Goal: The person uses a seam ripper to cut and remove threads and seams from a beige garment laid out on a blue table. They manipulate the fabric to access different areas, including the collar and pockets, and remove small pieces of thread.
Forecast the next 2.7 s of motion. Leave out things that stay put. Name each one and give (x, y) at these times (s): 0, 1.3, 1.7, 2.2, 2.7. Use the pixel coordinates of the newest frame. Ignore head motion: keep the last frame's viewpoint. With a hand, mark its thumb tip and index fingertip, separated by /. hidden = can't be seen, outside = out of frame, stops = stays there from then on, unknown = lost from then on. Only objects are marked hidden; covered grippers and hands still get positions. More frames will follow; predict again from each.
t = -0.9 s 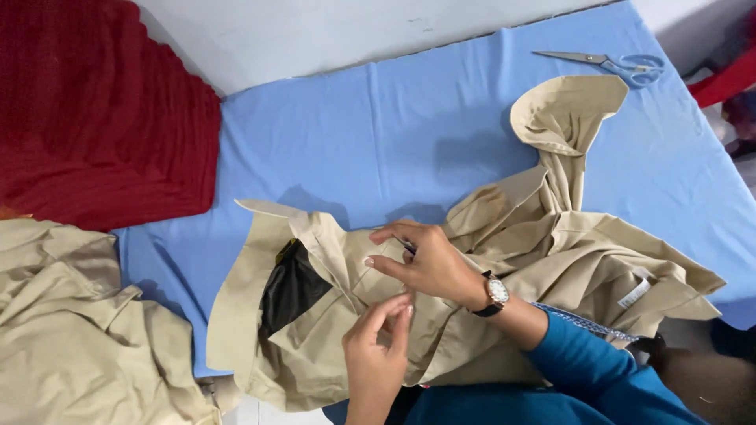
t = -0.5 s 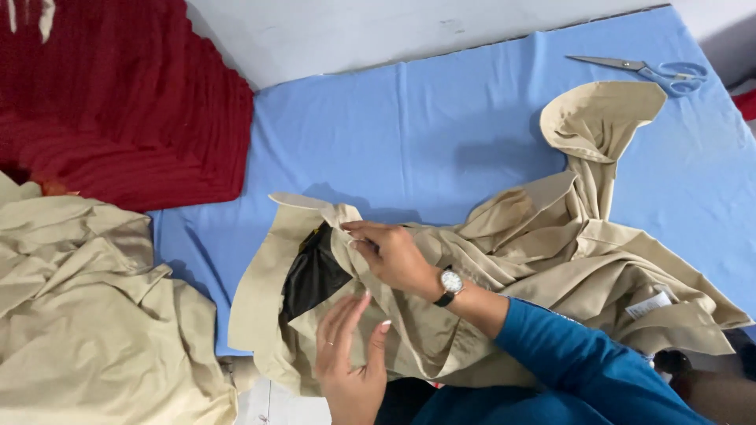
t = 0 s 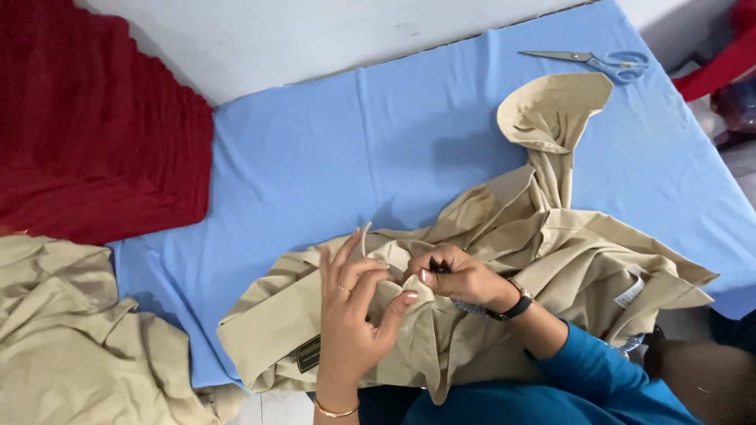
beige collared shirt: (478, 307) (475, 321) stops
small black seam ripper: (438, 267) (426, 276) (429, 272) (426, 280) (422, 283)
left hand: (414, 295)/(395, 283) (415, 285)/(413, 288) (413, 289)/(413, 291) (407, 285)/(418, 282) (400, 281)/(411, 291)
right hand: (418, 275)/(419, 296) (424, 285)/(424, 268) (430, 279)/(425, 274) (427, 289)/(430, 283) (422, 290)/(424, 282)

